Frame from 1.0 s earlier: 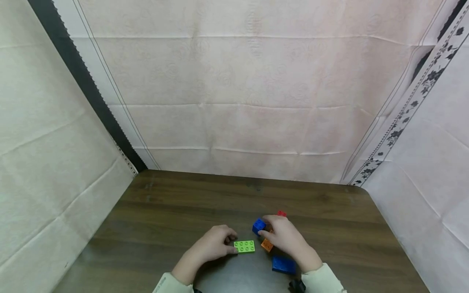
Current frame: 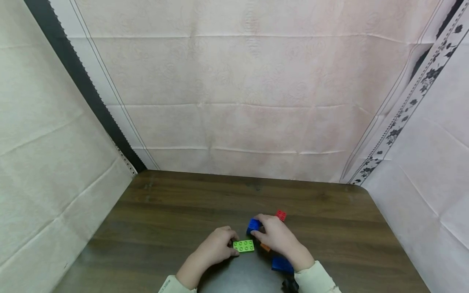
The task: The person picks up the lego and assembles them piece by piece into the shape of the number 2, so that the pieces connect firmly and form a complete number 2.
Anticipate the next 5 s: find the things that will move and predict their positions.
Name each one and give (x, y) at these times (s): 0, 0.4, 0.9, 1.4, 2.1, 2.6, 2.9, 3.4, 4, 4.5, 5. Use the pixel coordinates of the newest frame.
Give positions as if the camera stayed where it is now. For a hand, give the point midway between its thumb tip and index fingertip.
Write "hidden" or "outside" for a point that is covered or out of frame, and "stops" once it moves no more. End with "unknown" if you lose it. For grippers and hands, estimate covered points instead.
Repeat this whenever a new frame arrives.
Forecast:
small square blue lego brick: (254, 226) (249, 232) (244, 238) (243, 242) stops
right hand: (250, 227) (244, 233) (240, 239) (239, 243) (237, 243) stops

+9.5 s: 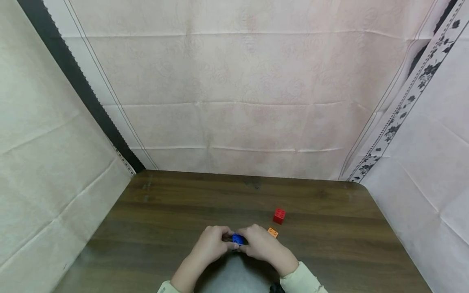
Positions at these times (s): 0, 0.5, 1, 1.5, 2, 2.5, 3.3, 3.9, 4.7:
right hand: (232, 244) (233, 244) (232, 243) (233, 244) (233, 244) (233, 245) (249, 241) (265, 244) (272, 254)

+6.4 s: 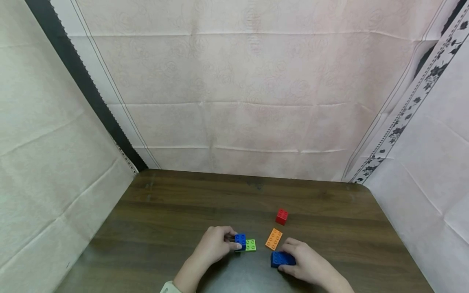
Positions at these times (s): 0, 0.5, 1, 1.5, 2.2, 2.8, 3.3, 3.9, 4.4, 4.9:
long blue lego brick: (283, 260) (283, 260) (282, 260) (280, 259) (270, 248) (263, 243) (256, 240) (251, 237) stops
right hand: (274, 262) (275, 263) (274, 263) (272, 261) (263, 250) (255, 245) (249, 242) (243, 239) stops

